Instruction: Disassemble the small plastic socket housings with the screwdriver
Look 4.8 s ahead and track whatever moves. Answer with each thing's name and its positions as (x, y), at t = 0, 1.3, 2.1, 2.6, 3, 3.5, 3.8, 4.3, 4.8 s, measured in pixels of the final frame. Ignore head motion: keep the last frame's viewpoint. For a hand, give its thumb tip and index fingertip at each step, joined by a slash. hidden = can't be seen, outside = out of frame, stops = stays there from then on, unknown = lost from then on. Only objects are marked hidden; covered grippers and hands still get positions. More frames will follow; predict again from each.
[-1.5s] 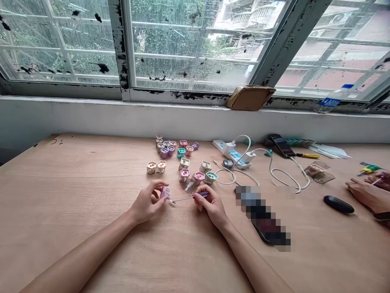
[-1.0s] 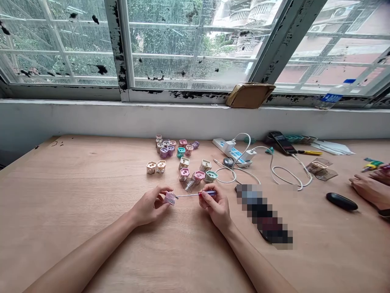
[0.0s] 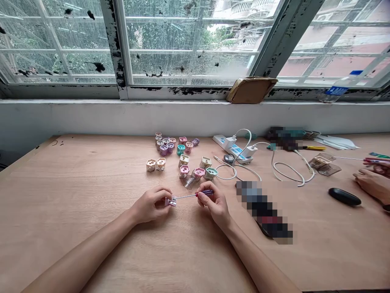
pink plastic housing: (171, 201) (164, 191) (169, 199) stops
left hand: (169, 205)/(173, 201) (164, 196)/(163, 191) (168, 203)/(169, 200) (167, 203)/(169, 199) (167, 202)/(169, 198) (168, 204)/(173, 196) (168, 203)/(172, 191) (168, 202)/(172, 196) (168, 202)/(172, 197)

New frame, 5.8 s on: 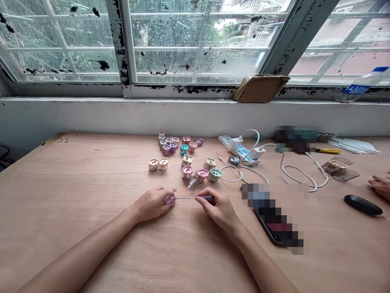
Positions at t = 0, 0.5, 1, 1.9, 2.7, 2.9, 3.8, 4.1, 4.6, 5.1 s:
purple and red handled screwdriver: (197, 198) (197, 198) (218, 199) hidden (186, 204) (188, 203) (189, 200) (194, 195) (192, 193) (189, 196)
pink plastic housing: (170, 199) (169, 200) (169, 196) (170, 190) (172, 195) (175, 195) (176, 194) (172, 191) (178, 189) (192, 178)
clear plastic cover: (193, 182) (193, 182) (193, 182) (186, 189) (181, 196) (182, 197) (183, 195) (181, 193) (179, 195) hidden
left hand: (170, 203)/(174, 197) (170, 203)/(174, 197) (170, 202)/(173, 190) (172, 198)/(170, 184) (173, 201)/(173, 186) (175, 201)/(176, 187) (179, 199)/(181, 185) (175, 197)/(175, 185) (175, 192)/(172, 178) (183, 192)/(188, 190)
right hand: (195, 196)/(198, 200) (194, 197)/(197, 199) (217, 181)/(216, 193) (189, 191)/(188, 182) (174, 202)/(178, 191) (177, 202)/(181, 193) (179, 199)/(180, 194) (184, 194)/(185, 184) (186, 194)/(185, 191) (186, 198)/(184, 196)

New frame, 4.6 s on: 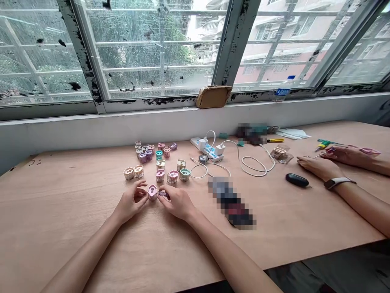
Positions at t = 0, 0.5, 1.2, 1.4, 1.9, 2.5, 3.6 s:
purple and red handled screwdriver: (164, 194) (164, 196) (159, 192) (157, 192) (148, 200) (144, 200) hidden
pink plastic housing: (152, 192) (164, 180) stops
left hand: (148, 196)/(146, 183) (156, 194)/(161, 192) (155, 186)/(154, 196) (153, 184)/(147, 196) (147, 176)/(141, 189) (146, 179)/(140, 191) (145, 169)/(141, 183)
right hand: (159, 196)/(158, 193) (160, 200)/(159, 198) (168, 200)/(157, 195) (167, 198)/(157, 194) (156, 204)/(149, 203) (151, 202)/(146, 202) (143, 195)/(137, 196)

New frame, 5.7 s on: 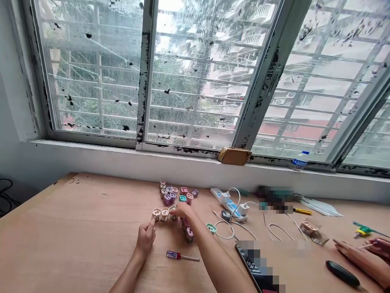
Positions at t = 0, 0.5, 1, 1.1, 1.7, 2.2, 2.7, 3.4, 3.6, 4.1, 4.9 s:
cream square housing: (173, 212) (170, 215) (160, 216) (158, 217) (158, 220) stops
cream square housing: hidden hidden hidden hidden (165, 225) (171, 246) (169, 236) (168, 239) (168, 239) (167, 241) (160, 231)
beige hexagonal housing: (165, 214) (162, 218) (153, 213) stops
left hand: (157, 218)/(149, 231) (155, 220)/(146, 233) (157, 218)/(150, 232) (157, 218)/(151, 232) (159, 225)/(154, 238) (169, 256)/(171, 239) (168, 246)/(168, 233) (167, 243)/(168, 229) (167, 242)/(168, 229) (161, 229)/(163, 221) (158, 224)/(158, 226)

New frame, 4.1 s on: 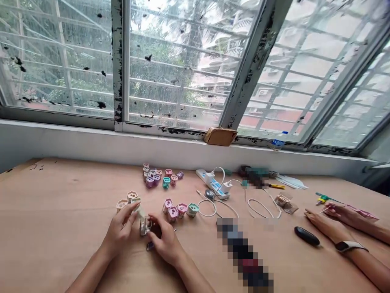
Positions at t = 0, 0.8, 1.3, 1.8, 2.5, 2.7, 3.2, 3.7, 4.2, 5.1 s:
cream square housing: (143, 225) (134, 215) (132, 230) (130, 226) (134, 215) (134, 214) (134, 210) (144, 223) (143, 223) (147, 227)
clear square plastic cover: (148, 224) (148, 223) (147, 228) (153, 221) (150, 220) (150, 214) stops
small white plastic insert: hidden hidden (143, 231) (143, 231) (143, 231) (144, 230) (150, 221) (149, 222) (146, 224) (150, 226)
left hand: (137, 213)/(141, 204) (132, 208)/(134, 210) (132, 207)/(135, 225) (132, 203)/(132, 218) (137, 211)/(138, 209) (134, 209)/(137, 206) (138, 215)/(135, 203) (148, 230)/(148, 213) (147, 229)/(147, 213) (149, 233)/(151, 218)
right hand: (150, 235)/(147, 217) (153, 227)/(153, 216) (152, 227)/(150, 218) (158, 223)/(155, 209) (157, 221)/(155, 212) (146, 229)/(144, 226) (150, 224)/(145, 214) (152, 225)/(154, 222) (152, 228)/(146, 221) (153, 224)/(148, 219)

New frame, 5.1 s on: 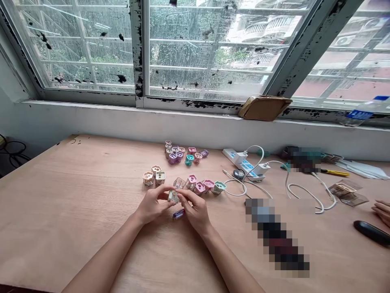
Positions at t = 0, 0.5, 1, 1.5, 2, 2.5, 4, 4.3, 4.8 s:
purple and red handled screwdriver: (181, 213) (181, 213) (181, 213) (181, 213) (181, 213) (181, 213) (187, 206) (190, 195) (189, 196)
cream square housing: (173, 196) (171, 193) (174, 198) (172, 195) (173, 196) (172, 193) (165, 187) (169, 190) (172, 195)
small white plastic insert: (176, 196) (176, 194) (177, 198) (176, 196) (175, 197) (175, 194) (167, 188) (172, 191) (175, 196)
left hand: (176, 202)/(177, 189) (174, 199)/(174, 187) (176, 202)/(177, 188) (173, 200)/(175, 189) (175, 203)/(176, 191) (175, 200)/(173, 187) (168, 191)/(164, 183) (171, 195)/(168, 185) (175, 199)/(173, 188)
right hand: (179, 194)/(174, 190) (180, 197)/(174, 189) (178, 200)/(173, 192) (178, 200)/(173, 191) (176, 201)/(172, 188) (176, 197)/(172, 188) (187, 206)/(182, 204) (195, 195)/(198, 192) (194, 197)/(197, 195)

